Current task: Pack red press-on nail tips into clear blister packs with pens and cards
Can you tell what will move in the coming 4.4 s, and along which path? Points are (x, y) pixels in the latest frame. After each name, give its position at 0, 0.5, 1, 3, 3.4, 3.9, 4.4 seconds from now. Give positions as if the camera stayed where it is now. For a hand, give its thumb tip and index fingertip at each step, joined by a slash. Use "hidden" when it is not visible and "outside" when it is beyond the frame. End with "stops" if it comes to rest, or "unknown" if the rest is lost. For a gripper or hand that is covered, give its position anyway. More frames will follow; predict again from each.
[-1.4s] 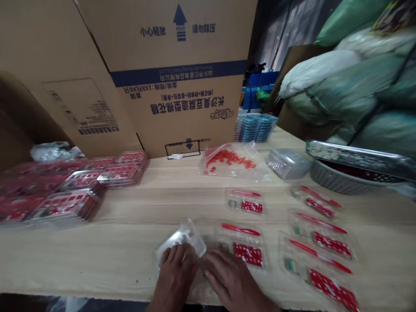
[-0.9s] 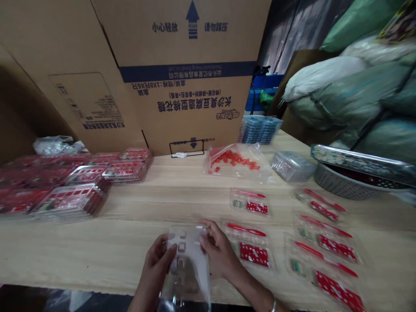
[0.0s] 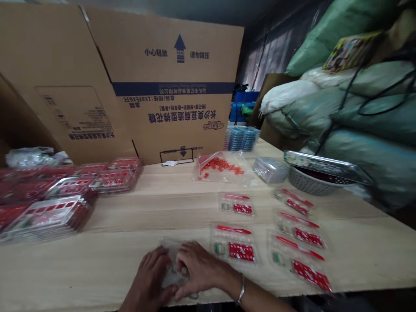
stack of clear blister trays: (174, 264) (179, 270) (181, 275) (182, 265) (176, 264) (180, 273) (181, 271)
left hand: (175, 287)/(172, 269) (177, 295)/(169, 279) (182, 296)/(172, 279) (162, 275)/(172, 269) (128, 254)/(132, 251) (172, 292)/(167, 279) (179, 281)/(174, 283)
right hand: (177, 302)/(179, 272) (189, 303)/(184, 278) (190, 303)/(186, 282) (187, 283)/(188, 281) (187, 299)/(191, 286) (193, 303)/(194, 294) (194, 298)/(195, 292)

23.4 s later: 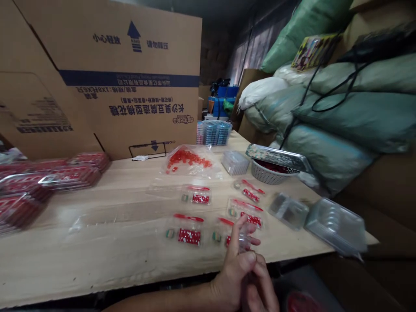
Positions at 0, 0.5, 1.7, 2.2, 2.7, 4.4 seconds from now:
stack of clear blister trays: (244, 243) (225, 254) hidden (328, 218) (324, 225) (324, 225)
left hand: (250, 254)/(247, 220) (225, 266)/(215, 219) unknown
right hand: (250, 290)/(235, 261) (214, 307)/(214, 261) unknown

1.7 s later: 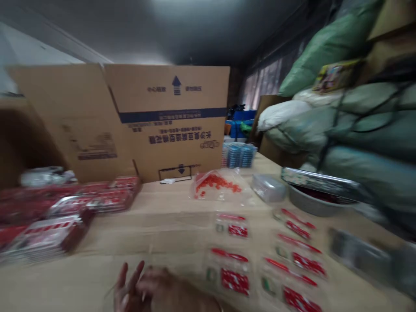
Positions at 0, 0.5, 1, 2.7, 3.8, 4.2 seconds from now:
handful of red nail tips: hidden hidden hidden (234, 183) (219, 187) (202, 228)

